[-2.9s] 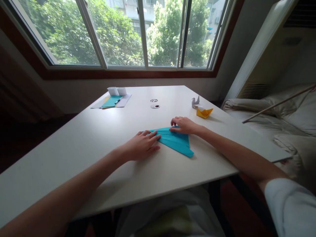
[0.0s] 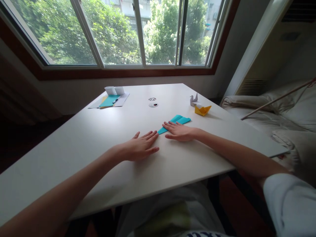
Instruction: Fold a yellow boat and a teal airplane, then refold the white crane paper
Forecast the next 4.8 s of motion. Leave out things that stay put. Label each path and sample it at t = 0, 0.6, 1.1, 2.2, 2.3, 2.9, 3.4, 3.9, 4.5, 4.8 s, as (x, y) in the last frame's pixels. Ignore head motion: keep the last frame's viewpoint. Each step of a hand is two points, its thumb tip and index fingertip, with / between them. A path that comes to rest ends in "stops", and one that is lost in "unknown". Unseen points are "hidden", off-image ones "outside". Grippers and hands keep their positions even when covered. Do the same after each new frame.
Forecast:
teal paper airplane: (172, 125) (171, 125) hidden (173, 125) (173, 124) (173, 125) (170, 124) (167, 127) (166, 132) (167, 131)
left hand: (160, 148)/(160, 134) (158, 147)/(160, 135) (147, 149)/(152, 139) unknown

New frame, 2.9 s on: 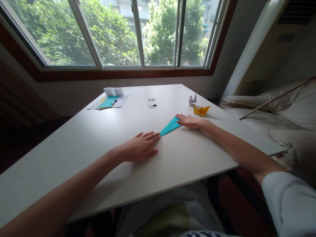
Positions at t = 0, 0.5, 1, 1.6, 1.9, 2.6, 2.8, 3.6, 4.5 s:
teal paper airplane: (171, 126) (169, 124) (166, 127) (164, 132) (166, 131) (170, 130) stops
right hand: (177, 122)/(175, 115) (177, 123)/(174, 113) (174, 129)/(171, 126) (165, 131)/(166, 132) (167, 130)/(168, 131) (182, 127)/(185, 127) (184, 127)/(185, 126) (184, 127)/(182, 126) (158, 148)/(155, 132)

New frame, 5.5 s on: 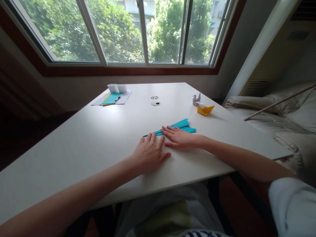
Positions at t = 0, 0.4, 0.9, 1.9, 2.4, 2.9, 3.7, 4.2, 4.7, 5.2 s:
teal paper airplane: (175, 128) (176, 128) (173, 129) (172, 127) (169, 123) (167, 127) (160, 126) stops
left hand: (169, 153)/(163, 138) (168, 154)/(162, 138) (169, 154)/(163, 137) (154, 133)/(156, 131) (149, 128)/(148, 129) (156, 137)/(149, 143) (156, 137)/(147, 141) stops

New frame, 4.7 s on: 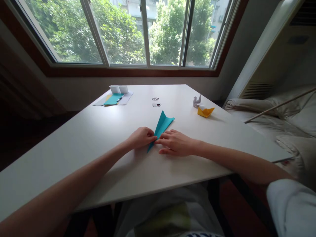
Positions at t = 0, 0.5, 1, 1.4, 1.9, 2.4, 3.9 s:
teal paper airplane: (161, 126) (162, 127) (161, 127) (163, 129) (165, 128) (166, 128) (169, 131)
left hand: (156, 138)/(147, 140) (156, 138)/(147, 141) (156, 137)/(152, 138) (157, 133)/(160, 133) (158, 140)/(163, 135) (160, 145)/(163, 135) (163, 151)/(167, 138)
right hand: (160, 153)/(156, 145) (155, 166)/(148, 154) (169, 135)/(163, 132) (170, 135)/(164, 132) stops

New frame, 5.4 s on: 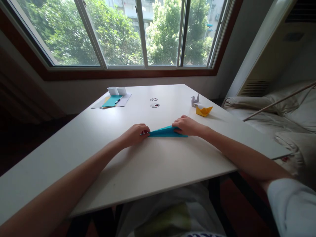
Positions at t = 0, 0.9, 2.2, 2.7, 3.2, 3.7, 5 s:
teal paper airplane: (168, 132) (170, 135) (168, 121) (161, 113) (169, 114) (170, 113) (197, 106)
left hand: (149, 134)/(150, 135) (145, 139)/(145, 141) (147, 128)/(147, 130) (145, 122)/(144, 125) (147, 124)/(145, 119) (145, 123)/(142, 122) (150, 126)/(149, 126)
right hand: (175, 130)/(175, 130) (176, 134)/(175, 132) (178, 119)/(178, 119) (176, 114)/(177, 114) (178, 114)/(178, 113) unknown

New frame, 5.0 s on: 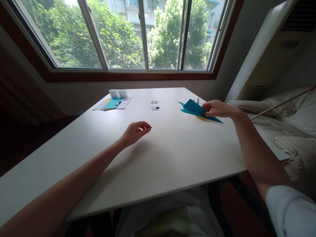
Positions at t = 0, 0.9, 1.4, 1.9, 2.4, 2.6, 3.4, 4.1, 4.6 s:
teal paper airplane: (197, 111) (209, 128) stops
left hand: (150, 130)/(150, 130) (150, 130)/(149, 131) (146, 124)/(146, 125) (154, 125)/(145, 120) unknown
right hand: (204, 116)/(201, 114) (218, 127)/(214, 126) (198, 114)/(196, 112) (158, 123)/(163, 117) unknown

